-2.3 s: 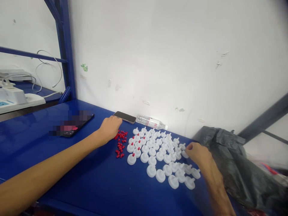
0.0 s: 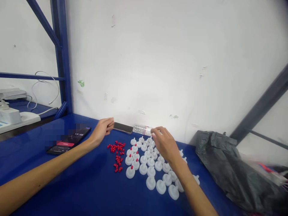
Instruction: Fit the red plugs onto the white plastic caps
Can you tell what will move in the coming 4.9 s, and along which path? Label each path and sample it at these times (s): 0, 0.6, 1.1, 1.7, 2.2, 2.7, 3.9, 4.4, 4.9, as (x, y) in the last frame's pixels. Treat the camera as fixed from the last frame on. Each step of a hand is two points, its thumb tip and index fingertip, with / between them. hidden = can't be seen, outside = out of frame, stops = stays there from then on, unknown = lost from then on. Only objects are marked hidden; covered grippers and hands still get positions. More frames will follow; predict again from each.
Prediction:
white plastic cap: (156, 134) (144, 147) hidden hidden hidden hidden hidden hidden hidden
left hand: (122, 123)/(120, 125) (118, 135)/(116, 134) (116, 139)/(114, 138) (119, 138)/(113, 142) (126, 144)/(127, 145) (129, 149)/(124, 155) (115, 143)/(113, 139) unknown
right hand: (153, 136)/(148, 134) (145, 145)/(140, 143) (141, 150)/(140, 152) (137, 154)/(136, 159) (137, 151)/(131, 152) (131, 154)/(130, 153) (144, 157)/(133, 157) (143, 156)/(133, 156) (140, 153)/(133, 151)

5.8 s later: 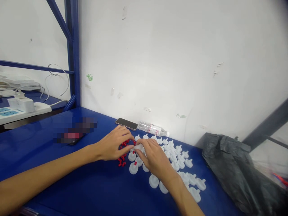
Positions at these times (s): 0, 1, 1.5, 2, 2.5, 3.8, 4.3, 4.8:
white plastic cap: (139, 161) (139, 161) (139, 161) (139, 161) (139, 160) (163, 137) (140, 157) (140, 160)
left hand: (134, 146)/(134, 144) (127, 126)/(125, 124) (122, 133)/(120, 130) (121, 136)/(119, 133) unknown
right hand: (137, 150)/(135, 146) (162, 135)/(156, 133) (148, 148)/(139, 140) (147, 150)/(137, 144) (140, 158)/(140, 159) (159, 136)/(158, 135) (140, 154)/(142, 157) (141, 156)/(141, 159)

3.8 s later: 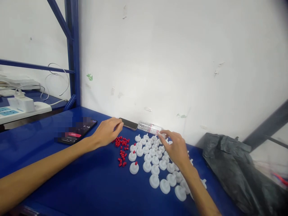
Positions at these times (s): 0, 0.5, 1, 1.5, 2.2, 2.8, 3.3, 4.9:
white plastic cap: (134, 168) (134, 168) (134, 168) (133, 168) (138, 152) (138, 148) (136, 144) (132, 170)
white plastic cap: (132, 157) (132, 157) (132, 157) (132, 157) (132, 157) (132, 157) (132, 157) (139, 151)
white plastic cap: (163, 136) (140, 157) (140, 160) hidden hidden hidden hidden hidden
left hand: (124, 125)/(118, 131) (122, 134)/(121, 131) (121, 136)/(120, 133) (122, 137)/(120, 135) (134, 149)/(129, 153) (135, 144)/(128, 152) (134, 135)/(126, 147) (124, 134)/(122, 131)
right hand: (159, 135)/(158, 134) (141, 154)/(142, 157) (141, 156)/(141, 159) (134, 165)/(134, 166) (132, 155)/(135, 144) (136, 146)/(135, 141) (141, 142)/(138, 136) (137, 152)/(135, 150)

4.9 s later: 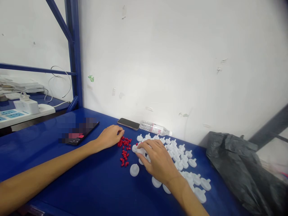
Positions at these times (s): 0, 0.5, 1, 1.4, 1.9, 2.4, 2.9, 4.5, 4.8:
white plastic cap: (141, 151) (140, 150) (158, 141) (137, 153) (135, 158) stops
white plastic cap: (135, 148) (135, 148) (135, 148) (135, 148) (135, 148) (135, 148) (135, 148) hidden (123, 129)
left hand: (126, 134)/(124, 131) (137, 147)/(133, 150) (125, 123)/(119, 135) (125, 132)/(123, 130) (126, 136)/(124, 134) (128, 134)/(129, 136) (129, 135)/(127, 134) unknown
right hand: (139, 152)/(137, 149) (140, 152)/(136, 146) (156, 140)/(153, 138) (137, 155)/(132, 151) (160, 137)/(157, 143) (197, 137)/(193, 142) (185, 145)/(188, 146) (184, 148)/(187, 147) (185, 148)/(187, 147)

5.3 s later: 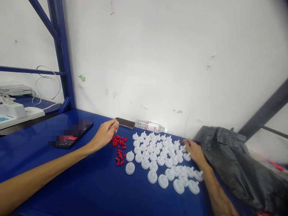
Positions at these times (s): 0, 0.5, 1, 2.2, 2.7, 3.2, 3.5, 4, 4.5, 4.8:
white plastic cap: (118, 129) (118, 128) hidden (133, 146) (133, 147) hidden hidden hidden (128, 146) (129, 145)
left hand: (122, 122)/(117, 131) (125, 127)/(126, 128) (125, 127)/(118, 134) (136, 144)/(135, 143) (133, 144)/(127, 150) (122, 127)/(115, 137) (123, 139)/(122, 142) (123, 139)/(124, 142) (130, 148)/(133, 146) (130, 144)/(132, 143)
right hand: (180, 143)/(182, 142) (180, 143)/(182, 142) (181, 142)/(182, 143) (127, 154)/(130, 134) (128, 152)/(129, 141) (151, 136)/(150, 131) (147, 139)/(146, 138) (138, 146)/(135, 146) (135, 147)/(129, 148) (142, 141)/(136, 136)

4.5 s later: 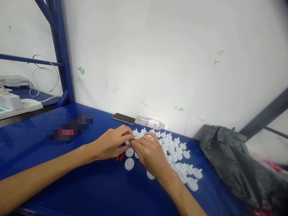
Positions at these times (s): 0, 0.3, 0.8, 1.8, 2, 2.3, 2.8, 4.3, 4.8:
left hand: (130, 144)/(133, 142) (130, 140)/(132, 139) (130, 142)/(133, 139) (121, 121)/(123, 126) (119, 120)/(121, 125) (120, 125)/(119, 123) (120, 124)/(119, 123) (109, 113)/(109, 114) (113, 116)/(113, 116)
right hand: (135, 143)/(129, 143) (143, 137)/(136, 132) (152, 133)/(146, 131) (185, 127)/(180, 125) (197, 129)/(191, 129) (204, 132)/(201, 133) (198, 132)/(196, 133) (176, 138)/(178, 137) unknown

